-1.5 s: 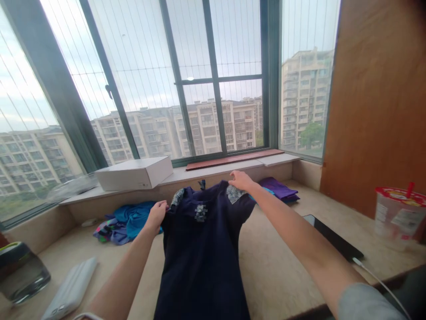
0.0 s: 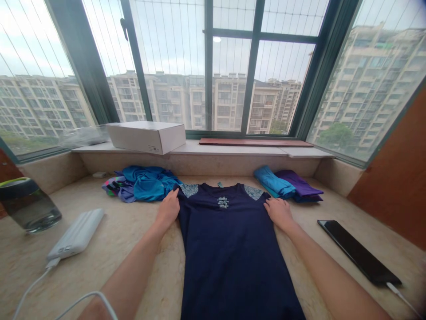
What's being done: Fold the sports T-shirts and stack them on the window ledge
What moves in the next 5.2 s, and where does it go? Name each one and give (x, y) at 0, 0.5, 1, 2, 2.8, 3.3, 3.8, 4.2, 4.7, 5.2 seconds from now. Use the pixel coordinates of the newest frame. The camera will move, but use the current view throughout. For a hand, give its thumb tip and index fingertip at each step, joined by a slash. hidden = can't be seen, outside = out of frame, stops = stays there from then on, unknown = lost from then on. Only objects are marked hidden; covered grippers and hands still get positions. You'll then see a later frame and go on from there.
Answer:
navy blue T-shirt: (233, 253) (232, 252) (233, 256) (233, 248) (240, 258) (246, 267) (247, 267) (242, 283) (236, 282) (230, 280)
left hand: (176, 198)/(179, 190) (193, 198)/(196, 185) (204, 207)/(205, 196) (189, 287)/(188, 309) unknown
right hand: (265, 204)/(264, 204) (253, 198)/(251, 188) (237, 214)/(234, 204) (230, 280)/(221, 255) (260, 284)/(249, 271) outside outside/(296, 314) outside unknown

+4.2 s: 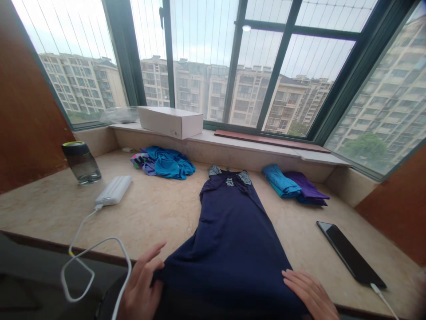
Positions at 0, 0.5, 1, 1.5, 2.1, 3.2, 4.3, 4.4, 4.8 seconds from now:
navy blue T-shirt: (236, 247) (232, 244) (227, 240) (227, 232) (227, 233) (232, 181) (231, 189) stops

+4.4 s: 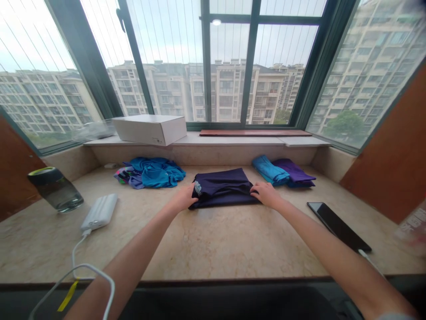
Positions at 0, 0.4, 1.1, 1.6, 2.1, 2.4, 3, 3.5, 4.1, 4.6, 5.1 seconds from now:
navy blue T-shirt: (224, 188) (226, 189) (229, 194) (228, 219) (225, 218) (224, 218) (225, 221) (223, 223) (226, 210) (223, 216) (222, 206)
left hand: (197, 199)/(200, 185) (193, 197)/(195, 190) (192, 198)/(196, 194) (190, 220)/(199, 213) (201, 194)/(206, 188) (197, 174)/(202, 173) (204, 184)/(206, 177) (200, 184)/(200, 180) (187, 206)/(202, 196) (197, 223)/(204, 221) (212, 199)/(213, 192)
right hand: (252, 193)/(250, 193) (256, 191)/(251, 192) (259, 216)/(254, 219) (269, 218)/(270, 226) (250, 187)/(241, 182) (244, 173)/(241, 173) (239, 182)/(238, 178) (240, 180)/(238, 177) (262, 204)/(252, 199) (257, 233)/(251, 224) (232, 196)/(229, 188)

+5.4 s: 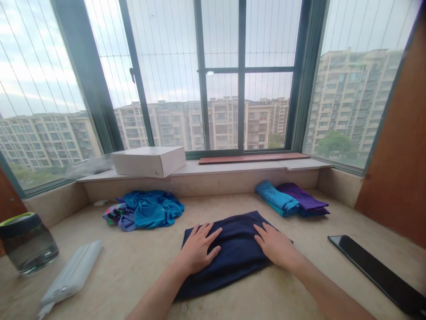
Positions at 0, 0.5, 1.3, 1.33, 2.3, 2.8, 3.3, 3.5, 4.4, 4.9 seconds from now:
navy blue T-shirt: (234, 252) (235, 249) (232, 241) (232, 240) (228, 253) (228, 257) (219, 253) (220, 251) (224, 260) (227, 261)
left hand: (220, 247)/(223, 228) (225, 257)/(231, 243) (218, 257)/(228, 243) (217, 257)/(228, 242) (218, 248)/(226, 235) (218, 248)/(225, 240) (206, 230)/(206, 228) (199, 219)/(203, 219) (206, 231)/(213, 230) (213, 243)/(217, 235)
right hand: (257, 236)/(254, 225) (263, 236)/(257, 226) (220, 292)/(205, 269) (221, 290)/(207, 262) (242, 271)/(228, 242) (239, 241)/(229, 234) (229, 292)/(211, 274) (232, 283)/(213, 271) (240, 245)/(236, 238) (240, 247)/(236, 240)

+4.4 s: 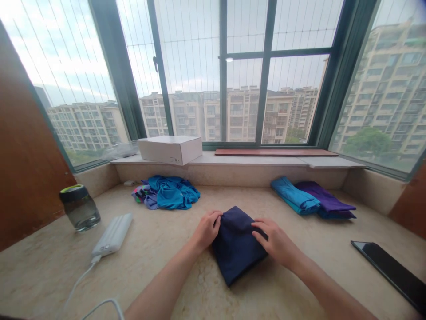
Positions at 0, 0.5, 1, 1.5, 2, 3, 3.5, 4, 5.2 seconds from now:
navy blue T-shirt: (238, 244) (240, 246) (250, 249) (248, 254) (270, 275) (321, 179) (320, 188) (318, 187) (322, 191)
teal T-shirt with red and white logo: (174, 192) (174, 192) (174, 192) (174, 192) (174, 192) (174, 192) (174, 192) (174, 192) (202, 200)
left hand: (221, 217)/(227, 217) (227, 228)/(231, 222) (238, 241)/(236, 222) (232, 231)/(241, 231) (243, 261)/(234, 236) unknown
right hand: (253, 234)/(249, 227) (253, 235)/(248, 229) (262, 229)/(257, 221) (277, 220)/(255, 221) (299, 238)/(258, 267) (330, 181)/(332, 177) (323, 192)/(327, 192) (313, 193)/(314, 192) (272, 239)/(267, 224)

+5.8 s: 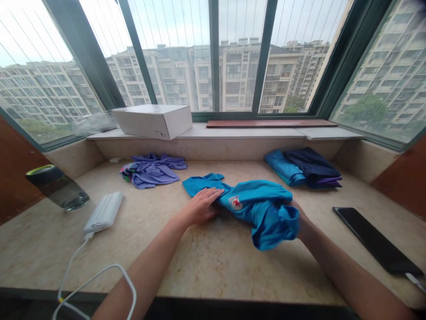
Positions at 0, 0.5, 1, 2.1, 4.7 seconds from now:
teal T-shirt with red and white logo: (256, 204) (237, 216) (242, 215) (226, 205) (220, 231)
left hand: (217, 210)/(225, 193) (211, 186)/(209, 180) (227, 214)/(233, 210) (226, 192)/(226, 195) (192, 178)/(187, 169)
right hand: (273, 197)/(270, 198) (281, 187)/(284, 179) (276, 193)/(273, 191) (261, 206)/(259, 197) (255, 168)/(258, 160)

